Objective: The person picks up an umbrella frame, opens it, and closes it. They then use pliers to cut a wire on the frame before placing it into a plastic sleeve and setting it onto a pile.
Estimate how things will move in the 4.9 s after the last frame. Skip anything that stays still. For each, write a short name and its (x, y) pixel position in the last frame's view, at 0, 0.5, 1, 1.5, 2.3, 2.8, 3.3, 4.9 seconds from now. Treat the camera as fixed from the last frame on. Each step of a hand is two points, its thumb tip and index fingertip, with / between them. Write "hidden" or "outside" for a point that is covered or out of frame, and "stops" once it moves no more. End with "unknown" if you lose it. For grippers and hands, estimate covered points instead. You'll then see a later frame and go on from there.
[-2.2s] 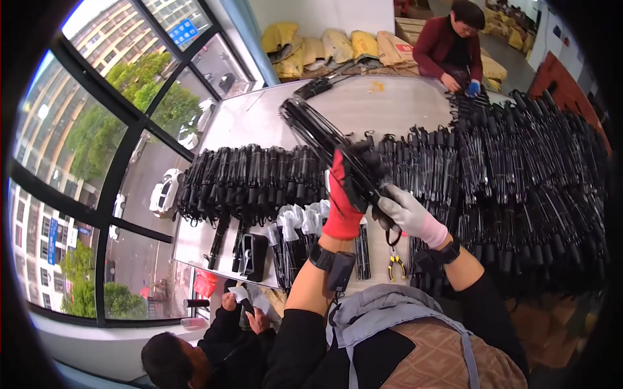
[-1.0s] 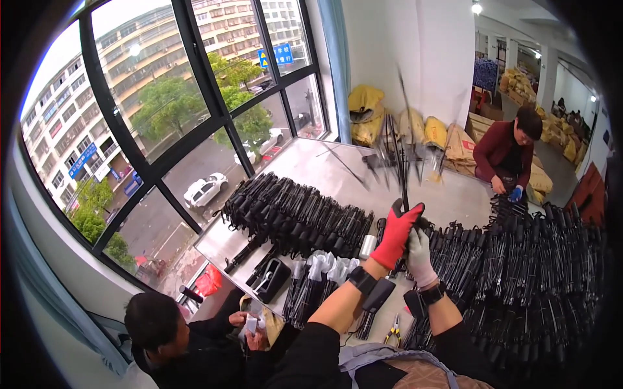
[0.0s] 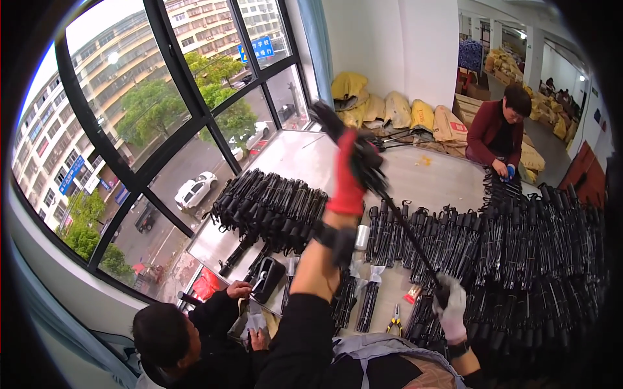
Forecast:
black folding umbrella frame: (382, 193) (378, 191) (362, 145) (394, 166) (395, 220) (400, 249) (358, 264) (374, 306)
yellow-handled pliers: (395, 321) (395, 321) (395, 321) (395, 321) (395, 321) (395, 321) (395, 321) (412, 292)
left hand: (356, 141)/(374, 145) (397, 181)/(409, 183) (412, 210)/(410, 215) (318, 149)/(342, 140) (399, 203)/(408, 197) (389, 276)/(388, 262) (352, 276)/(355, 269) (373, 338)/(373, 328)
right hand: (444, 280)/(434, 280) (418, 240)/(411, 232) (409, 247)/(411, 234) (448, 300)/(438, 302) (435, 259)/(429, 247) (413, 262)/(413, 232) (395, 299)/(399, 296) (421, 290)/(419, 283)

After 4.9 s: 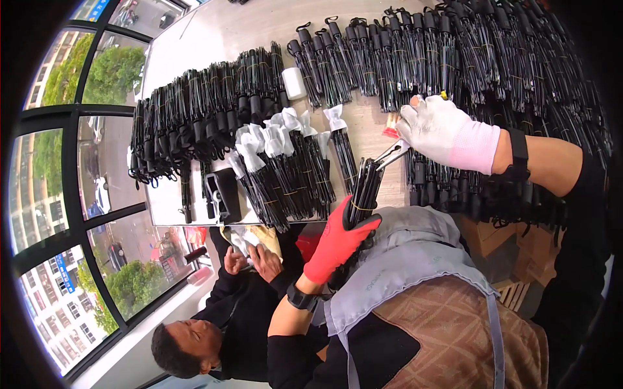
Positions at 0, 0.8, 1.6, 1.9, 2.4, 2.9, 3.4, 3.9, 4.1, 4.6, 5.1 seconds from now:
black folding umbrella frame: (358, 216) (325, 173) (328, 179) (293, 169) hidden hidden hidden (204, 193) stops
black folding umbrella frame: hidden hidden hidden hidden hidden (530, 77) (472, 70) (402, 133) (376, 143) (382, 149) (376, 125)
yellow-handled pliers: (405, 142) (385, 208) (380, 209) (383, 172) (384, 161) stops
left hand: (377, 221)/(370, 204) (336, 169)/(329, 152) (337, 177)/(325, 165) (290, 167)/(286, 157) (281, 190)/(271, 184) (231, 165)/(219, 164) (481, 103)/(509, 50) (416, 133)/(410, 93) (386, 140)/(391, 108) (392, 136)/(396, 139) (396, 126)/(388, 110)
right hand: (417, 133)/(410, 123) (396, 220)/(395, 201) (395, 219)/(393, 204) (379, 192)/(374, 189) (391, 153)/(398, 151) (530, 66)/(542, 72) (480, 86)/(483, 82) (423, 117)/(422, 95) (391, 107)/(395, 85) (386, 84)/(376, 75) (387, 94)/(380, 66)

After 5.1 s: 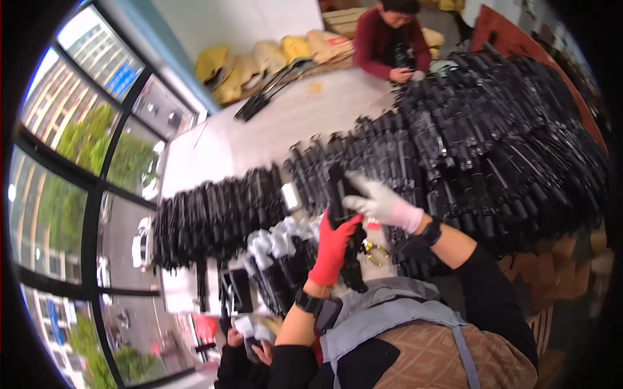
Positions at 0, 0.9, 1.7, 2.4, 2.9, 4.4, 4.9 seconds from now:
black folding umbrella frame: (344, 224) (338, 245) (311, 181) (282, 181) (263, 181) (271, 183) (288, 172)
left hand: (359, 221)/(352, 211) (350, 249)/(335, 224) (294, 186)/(330, 160) (292, 176)/(301, 156) (261, 181)/(277, 166) (183, 126)/(205, 116) (286, 147)/(295, 139)
right hand: (344, 201)/(341, 181) (375, 225)/(379, 226) (356, 242)/(349, 244) (336, 221)/(328, 221) (306, 224)/(306, 222) (394, 244)/(388, 240) (341, 212)/(338, 214)

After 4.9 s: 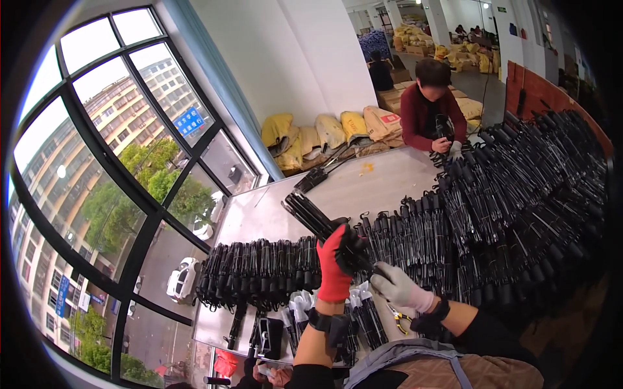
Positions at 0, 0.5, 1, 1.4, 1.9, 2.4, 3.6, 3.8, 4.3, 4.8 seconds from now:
black folding umbrella frame: (336, 238) (298, 163) (327, 183) (318, 235) (340, 255) (349, 278) (358, 343) (365, 342) (367, 344) (360, 344)
yellow-handled pliers: (399, 317) (399, 317) (399, 317) (399, 317) (399, 317) (399, 317) (396, 299) (397, 295) (394, 293) (387, 295)
left hand: (337, 220)/(345, 215) (350, 221)/(358, 222) (313, 236)/(310, 222) (260, 188)/(282, 184) (344, 241)/(350, 235) (360, 284)/(351, 274) (371, 342)/(372, 336) (377, 342)/(379, 335) (380, 345)/(381, 339) (370, 342)/(368, 340)
right hand: (373, 274)/(371, 276) (364, 251)/(359, 248) (412, 269)/(409, 278) (434, 300)/(422, 307) (391, 264)/(379, 255) (368, 265)/(357, 238) (409, 299)/(398, 294) (411, 291)/(398, 287) (405, 290)/(399, 285) (395, 291)/(390, 288)

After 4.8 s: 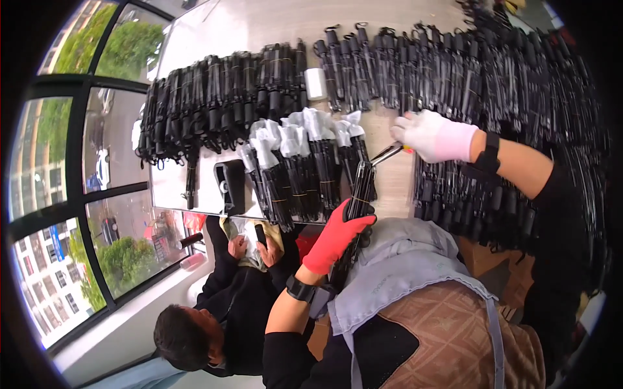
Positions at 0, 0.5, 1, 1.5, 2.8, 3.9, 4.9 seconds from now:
black folding umbrella frame: (356, 216) (217, 176) hidden hidden hidden hidden (216, 182)
black folding umbrella frame: hidden hidden hidden (537, 93) (381, 163) (377, 154) (307, 78)
yellow-handled pliers: (402, 148) (407, 165) (397, 169) stops
left hand: (372, 218)/(367, 211) (224, 187)/(210, 176) (220, 163)/(210, 162) (299, 150)/(285, 142) (385, 139)/(385, 134) (376, 148)/(392, 147) (309, 61)/(333, 63)
right hand: (411, 144)/(404, 136) (408, 170)/(407, 163) (554, 122)/(553, 120) (535, 80)/(545, 81) (465, 180)/(466, 172) (472, 153)/(455, 155) (359, 148)/(352, 132)

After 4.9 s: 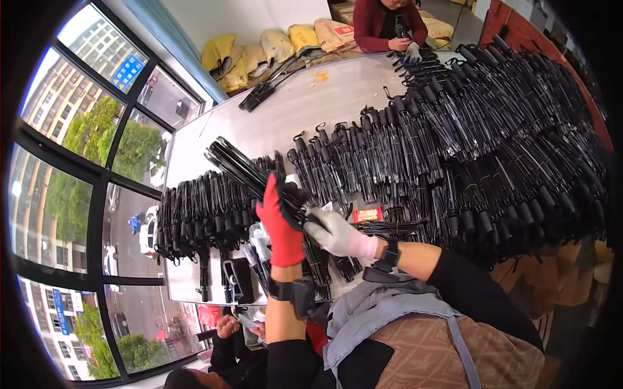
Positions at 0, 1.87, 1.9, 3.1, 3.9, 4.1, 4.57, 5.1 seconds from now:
black folding umbrella frame: (268, 190) (276, 153) (269, 154) (233, 191) (283, 202) (295, 211) (294, 217) (298, 268)
left hand: (266, 180)/(282, 176) (270, 139)/(271, 132) (274, 143)/(275, 135) (145, 184)/(168, 154) (287, 185)/(289, 170) (311, 207)/(307, 192) (311, 222)/(303, 206) (298, 255)/(306, 256)
right hand: (307, 225)/(304, 217) (322, 190)/(316, 182) (320, 192)/(314, 183) (400, 250)/(395, 255) (354, 185)/(338, 177) (322, 170)/(310, 146) (315, 212)/(320, 207) (374, 247)/(375, 230)

